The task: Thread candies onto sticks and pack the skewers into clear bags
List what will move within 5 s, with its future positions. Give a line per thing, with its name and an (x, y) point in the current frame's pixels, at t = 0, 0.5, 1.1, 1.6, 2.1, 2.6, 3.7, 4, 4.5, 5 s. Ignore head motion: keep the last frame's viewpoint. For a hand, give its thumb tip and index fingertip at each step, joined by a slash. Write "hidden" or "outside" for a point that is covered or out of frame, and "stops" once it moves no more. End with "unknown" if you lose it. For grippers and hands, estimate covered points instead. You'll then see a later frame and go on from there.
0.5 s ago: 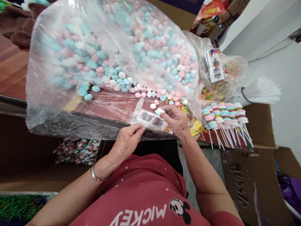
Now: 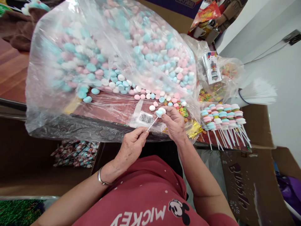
white lollipop stick: (152, 124) (155, 123) (156, 122) (155, 122) (155, 124) (156, 124) (156, 127) (158, 126) (154, 128) (151, 132)
blue marshmallow: (159, 114) (163, 111) (164, 112) (163, 113) (164, 113) (164, 114) (163, 118) (165, 118) (161, 121) (157, 125)
white marshmallow: (162, 111) (167, 109) (168, 110) (168, 111) (168, 112) (169, 113) (166, 115) (167, 115) (164, 118) hidden
left hand: (147, 132)/(150, 136) (148, 132)/(150, 137) (150, 131)/(150, 137) (149, 131)/(150, 137) (149, 133)/(150, 137) (149, 133)/(151, 137) (150, 135)/(152, 136) (152, 136)/(154, 138) (148, 138)/(150, 137) (146, 139)/(148, 139)
right hand: (161, 114)/(162, 109) (165, 111)/(168, 110) (167, 111)/(169, 110) (166, 112)/(168, 111) (167, 113)/(168, 112) (167, 114)/(169, 112) (169, 117)/(165, 113) (170, 118)/(167, 114) (167, 122)/(162, 118) (161, 128)/(154, 123)

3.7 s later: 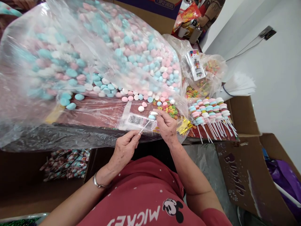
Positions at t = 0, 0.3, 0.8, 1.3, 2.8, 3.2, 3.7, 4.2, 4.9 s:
white lollipop stick: (145, 127) (147, 126) (143, 128) (141, 132) hidden (135, 109) (140, 116) (139, 117) (147, 120)
blue marshmallow: (151, 117) (153, 117) (149, 120) (145, 125) hidden (134, 112) (137, 119) (137, 120) (144, 123)
white marshmallow: (154, 114) (155, 114) (151, 117) hidden hidden (134, 108) (139, 117) (139, 117) (146, 120)
right hand: (156, 115)/(152, 112) (157, 116)/(154, 113) (155, 121)/(149, 117) (149, 128)/(142, 123) (161, 110)/(157, 109) (158, 112)/(155, 115) (161, 108)/(158, 108) (157, 115)/(153, 118) (159, 111)/(162, 110)

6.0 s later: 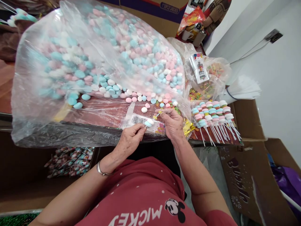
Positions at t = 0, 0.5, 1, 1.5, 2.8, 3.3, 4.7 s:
white lollipop stick: (150, 122) (143, 116) (139, 112) (138, 112) (136, 108) (133, 108) (144, 115)
blue marshmallow: (148, 124) (142, 116) (139, 112) (138, 112) (136, 108) (134, 107) (144, 115)
white marshmallow: (150, 122) (144, 112) (141, 109) (140, 109) (137, 105) (135, 104) (147, 112)
yellow gummy ring: (155, 117) (147, 110) (143, 106) (142, 107) (139, 102) (137, 101) (150, 110)
yellow gummy ring: (160, 112) (149, 109) (144, 105) (143, 106) (140, 101) (138, 100) (151, 109)
white marshmallow: (144, 109) (144, 109) (144, 109) (144, 109) (144, 109) (142, 109) (159, 103)
pink marshmallow: (148, 105) (148, 105) (148, 105) (148, 105) hidden hidden (161, 101)
left hand: (146, 129)/(143, 138) (141, 122)/(140, 129) (138, 117)/(136, 123) (139, 117)/(137, 119) (137, 114)/(136, 118) (134, 113)/(133, 118) (142, 118)/(141, 124)
right hand: (160, 113)/(161, 113) (167, 113)/(162, 107) (169, 120)/(166, 121) (199, 115)/(195, 115) (148, 107)/(143, 106) (144, 106)/(143, 106) (160, 102)/(162, 101)

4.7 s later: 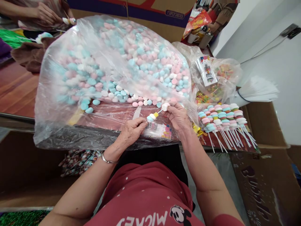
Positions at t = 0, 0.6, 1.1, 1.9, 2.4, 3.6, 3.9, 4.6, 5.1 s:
white marshmallow: (152, 117) (152, 117) (152, 117) (146, 115) (147, 116) (151, 118) stops
yellow gummy ring: (155, 115) (155, 116) (155, 115) (148, 114) (149, 114) (153, 117) stops
white marshmallow: (164, 107) (160, 110) (159, 110) (150, 111) (150, 112) (155, 115) stops
pink marshmallow: (167, 105) (163, 108) (161, 108) (151, 109) (152, 109) (157, 113) stops
red gummy ring: hidden hidden hidden hidden (174, 114) (165, 107) (163, 107) (161, 110) (161, 110)
right hand: (166, 107)/(168, 105) (161, 110)/(161, 108) (161, 112)/(158, 107) (174, 110)/(171, 109) (174, 113)/(171, 111) (165, 107)/(167, 106) (163, 107)/(165, 107) (163, 110)/(162, 108) (164, 110)/(162, 108)

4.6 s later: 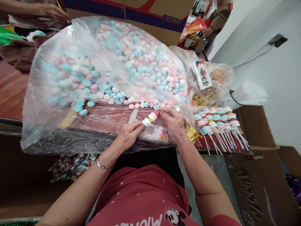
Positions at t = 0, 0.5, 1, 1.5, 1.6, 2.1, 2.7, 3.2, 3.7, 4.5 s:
right hand: (160, 113)/(159, 111) (161, 113)/(159, 111) (162, 115)/(161, 113) (162, 115)/(163, 110) (161, 116)/(162, 112) (202, 116)/(201, 115) (192, 116)/(187, 113) (175, 119)/(172, 120) (165, 113)/(164, 112) (163, 115)/(159, 113)

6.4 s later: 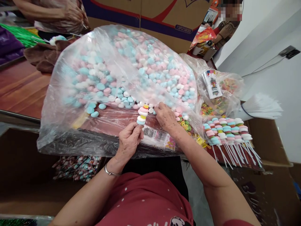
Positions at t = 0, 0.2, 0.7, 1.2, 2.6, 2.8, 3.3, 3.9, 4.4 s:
white lollipop stick: (140, 122) (140, 123) (142, 123) (142, 123) (153, 129) (154, 130) (154, 129) stops
blue marshmallow: (140, 122) (140, 122) (142, 122) (142, 123) (153, 130) stops
white marshmallow: (142, 119) (142, 119) (143, 119) (143, 120) (156, 127) (157, 128) (156, 128) stops
yellow gummy ring: (143, 117) (143, 116) (145, 117) (145, 117) (159, 126) (160, 127) (159, 126) (158, 126) (157, 125)
white marshmallow: (143, 113) (143, 113) (145, 113) (146, 113) (161, 124) (162, 125) (161, 124) (160, 124) (158, 124)
pink marshmallow: (144, 110) (144, 110) (146, 110) (147, 110) (163, 122) (164, 123) (164, 123) (162, 122) (160, 122)
red gummy ring: (145, 108) (146, 108) (147, 108) (148, 109) (165, 121) (167, 122) (166, 121) (164, 121) hidden
yellow gummy ring: (146, 106) (146, 106) (148, 107) (149, 107) (167, 120) (168, 121) (167, 120) hidden hidden
blue marshmallow: (165, 114) (165, 114) (165, 114) (165, 114) (171, 118) (171, 118) (168, 119) (166, 120) (162, 120)
blue marshmallow: hidden (160, 119) (163, 121) (166, 123) (175, 116) (174, 116) (171, 117) (169, 118) (165, 118)
left hand: (141, 125)/(142, 131) (142, 125)/(142, 132) (143, 126)/(143, 132) (143, 126)/(143, 131) (152, 133)/(150, 139) stops
right hand: (157, 113)/(155, 113) (161, 118)/(156, 118) (161, 115)/(157, 114) (167, 125)/(160, 122) (174, 118)/(176, 117) (173, 119)/(175, 116) (171, 121)/(170, 116) (171, 124)/(166, 116) (167, 124)/(162, 117)

